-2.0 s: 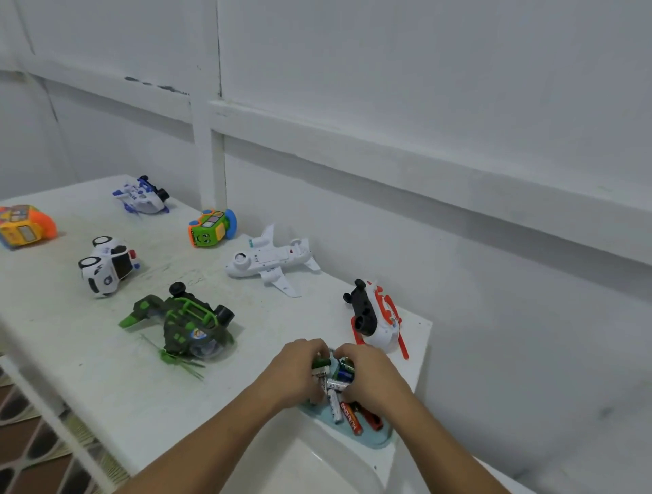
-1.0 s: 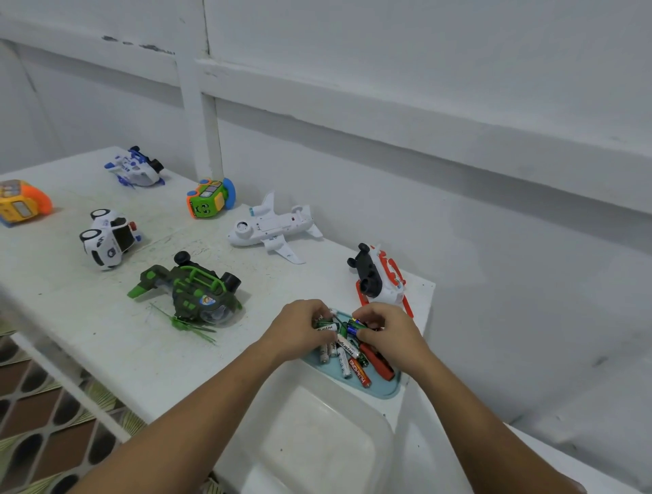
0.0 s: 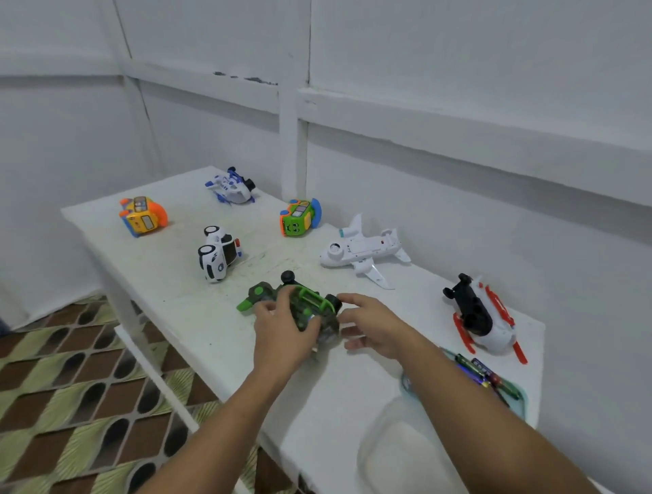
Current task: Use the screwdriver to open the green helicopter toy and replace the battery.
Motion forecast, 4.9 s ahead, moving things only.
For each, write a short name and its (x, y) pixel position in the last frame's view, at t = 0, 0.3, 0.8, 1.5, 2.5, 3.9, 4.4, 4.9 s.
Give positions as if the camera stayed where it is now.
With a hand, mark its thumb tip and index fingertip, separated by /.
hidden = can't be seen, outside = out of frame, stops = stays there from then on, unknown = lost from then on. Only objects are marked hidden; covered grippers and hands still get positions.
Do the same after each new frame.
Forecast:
green toy helicopter: (303, 309) (297, 305) (334, 285) (393, 319) (345, 322) (317, 325) stops
red-handled screwdriver: (488, 412) (488, 412) (488, 412) (488, 412) (475, 324) (344, 262) (347, 261) (341, 259)
left hand: (317, 316)/(294, 283) (308, 317)/(292, 275) (332, 302)/(329, 263) (385, 329)/(387, 291) (336, 333)/(341, 296) (303, 335)/(317, 301) stops
right hand: (340, 320)/(330, 301) (322, 322)/(321, 300) (336, 323)/(350, 281) (443, 361)/(452, 326) (494, 321)/(492, 298) (344, 246)/(345, 212) (345, 241)/(344, 220) (327, 238)/(327, 222)

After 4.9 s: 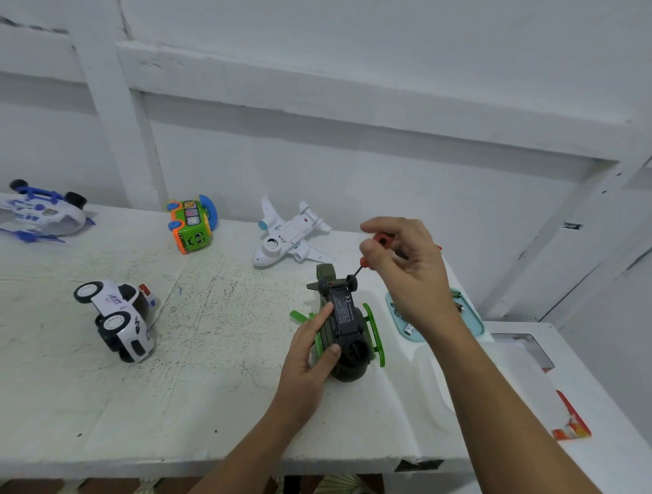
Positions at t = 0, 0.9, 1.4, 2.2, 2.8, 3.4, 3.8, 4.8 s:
green toy helicopter: (342, 328) (341, 328) (342, 329) (347, 331) (371, 331) (416, 317) (465, 315) (500, 328)
red-handled screwdriver: (371, 254) (388, 256) (384, 251) (398, 269) (435, 267) (510, 266) (592, 287) outside
white AA battery: hidden hidden hidden (360, 314) (360, 314) (360, 314) (450, 304) hidden
left hand: (341, 345)/(334, 305) (339, 346)/(335, 306) (342, 344)/(333, 306) (345, 353)/(337, 312) (384, 374)/(362, 303) (426, 371)/(413, 296) (476, 375)/(469, 295) (520, 383)/(507, 310)
right hand: (368, 238)/(359, 221) (371, 263)/(401, 219) (368, 260)/(391, 211) (375, 275)/(415, 235) (402, 270)/(445, 230) (467, 267)/(515, 231) (541, 285)/(600, 250) (602, 344)/outside

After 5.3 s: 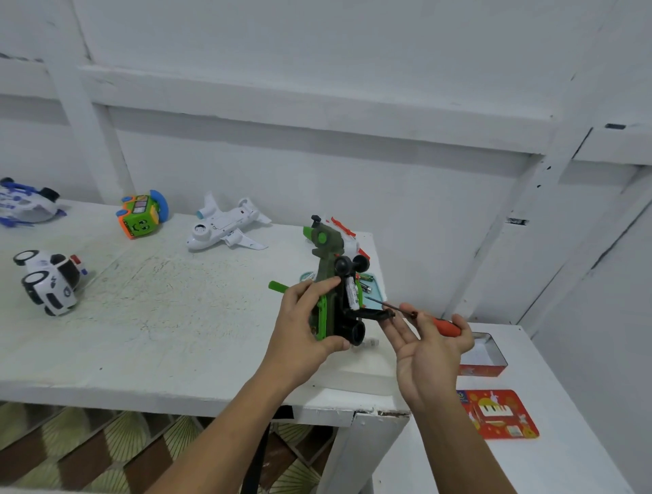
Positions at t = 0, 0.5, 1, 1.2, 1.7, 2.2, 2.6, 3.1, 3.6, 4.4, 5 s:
green toy helicopter: (334, 290) (329, 290) (331, 297) (330, 298) (329, 292) (341, 297) (340, 297) (343, 302) (338, 299) (248, 257) (225, 262)
red-handled screwdriver: (426, 321) (424, 314) (436, 334) (448, 312) (388, 261) (394, 245) (415, 244) (399, 268) (417, 273) (323, 238) (258, 266)
white AA battery: (352, 293) (346, 292) (359, 312) hidden hidden hidden hidden hidden hidden (358, 337) (358, 337)
black AA battery: hidden hidden hidden hidden (339, 290) (339, 290) (353, 292) (359, 313) (378, 358) (362, 349) hidden
left hand: (351, 342)/(341, 279) (350, 339)/(333, 276) (349, 348)/(340, 288) (348, 346)/(337, 287) (345, 343)/(330, 281) (353, 341)/(333, 277) (349, 343)/(336, 283) (354, 347)/(347, 286) (351, 344)/(340, 283) (267, 294)/(243, 241) (229, 291)/(222, 249)
right hand: (417, 312)/(448, 307) (411, 305)/(443, 294) (428, 325)/(463, 315) (436, 304)/(477, 287) (376, 260)/(400, 242) (377, 246)/(396, 224) (399, 247)/(418, 208) (376, 267)/(398, 242) (403, 268)/(424, 240) (321, 248)/(333, 222) (273, 280)/(270, 258)

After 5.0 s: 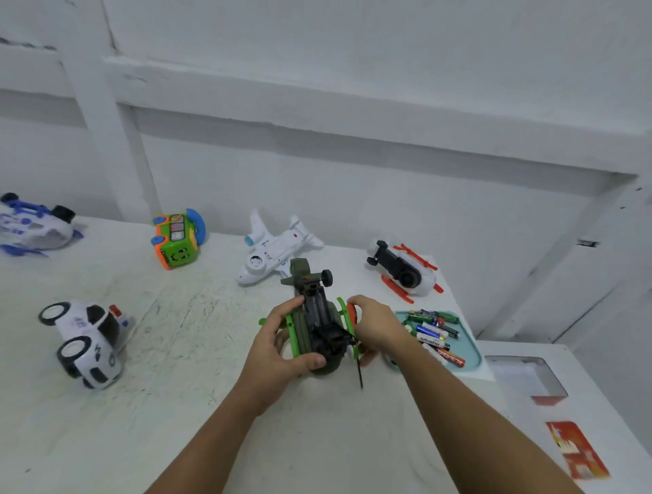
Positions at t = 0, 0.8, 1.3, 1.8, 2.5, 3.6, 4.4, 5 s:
green toy helicopter: (316, 322) (305, 327) (301, 327) (302, 327) (300, 329) (301, 330) stops
red-handled screwdriver: (354, 324) (316, 344) stops
white AA battery: hidden hidden (396, 330) (353, 298) (301, 312) stops
white AA battery: hidden hidden hidden hidden hidden hidden (393, 349) (359, 299)
left hand: (329, 363)/(307, 302) (307, 372)/(296, 308) stops
right hand: (358, 332)/(347, 300) (390, 328)/(406, 329) (394, 334)/(404, 334) (352, 289)/(362, 281) (300, 311)/(301, 302) (301, 316)/(296, 307) (385, 342)/(393, 335) (359, 297)/(364, 286)

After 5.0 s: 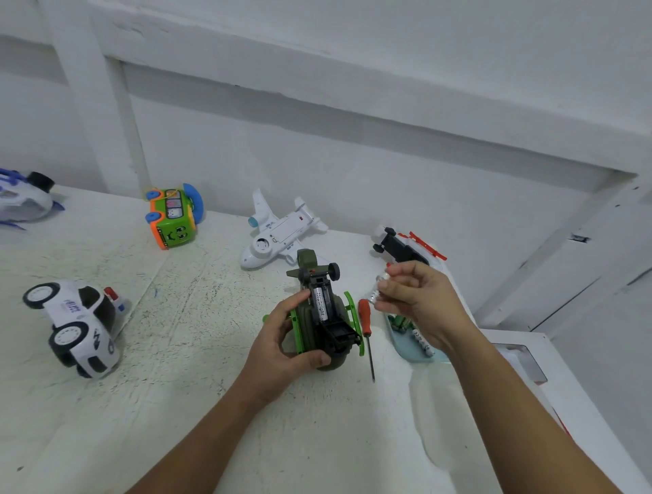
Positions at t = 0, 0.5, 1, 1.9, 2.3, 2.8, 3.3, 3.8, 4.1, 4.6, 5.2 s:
white AA battery: (379, 288) (319, 303) (317, 305) (318, 303) (318, 303) (318, 303) (318, 303) (318, 303) hidden hidden hidden
white AA battery: hidden hidden hidden (436, 327) (400, 296) (328, 302) (326, 301) (325, 298) hidden hidden hidden
right hand: (380, 287)/(384, 275) (317, 294)/(327, 286) (319, 306)/(310, 288) (445, 334)/(426, 320) (396, 304)/(394, 286) (324, 306)/(334, 298) (317, 307)/(335, 300) (338, 317)/(344, 315) (327, 295)/(331, 297) (323, 297)/(330, 297) (356, 284)/(349, 283)

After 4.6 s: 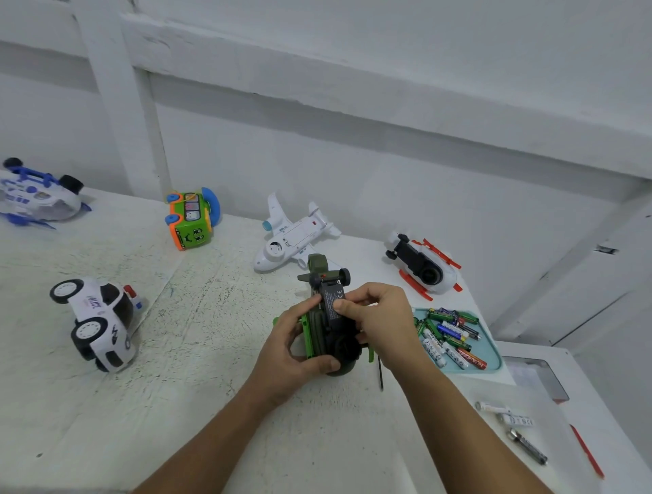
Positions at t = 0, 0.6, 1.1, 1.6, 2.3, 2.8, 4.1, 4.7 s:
green toy helicopter: (330, 322) (333, 321) (332, 320) (332, 321) (332, 321) (332, 321) (332, 321) (308, 317)
red-handled screwdriver: (380, 371) (380, 371) (377, 328) (397, 240) (386, 245) (366, 242) (399, 230) (366, 323)
left hand: (339, 364)/(320, 298) (340, 365)/(321, 300) (341, 363)/(321, 298) (338, 366)/(320, 301) (340, 364)/(320, 299) (338, 364)/(320, 300) (337, 367)/(321, 302) (315, 366)/(294, 294)
right hand: (333, 302)/(340, 302) (367, 290)/(359, 289) (368, 321)/(367, 296) (402, 234)/(427, 208) (387, 242)/(411, 214) (357, 243)/(369, 211) (386, 236)/(425, 192) (360, 337)/(359, 296)

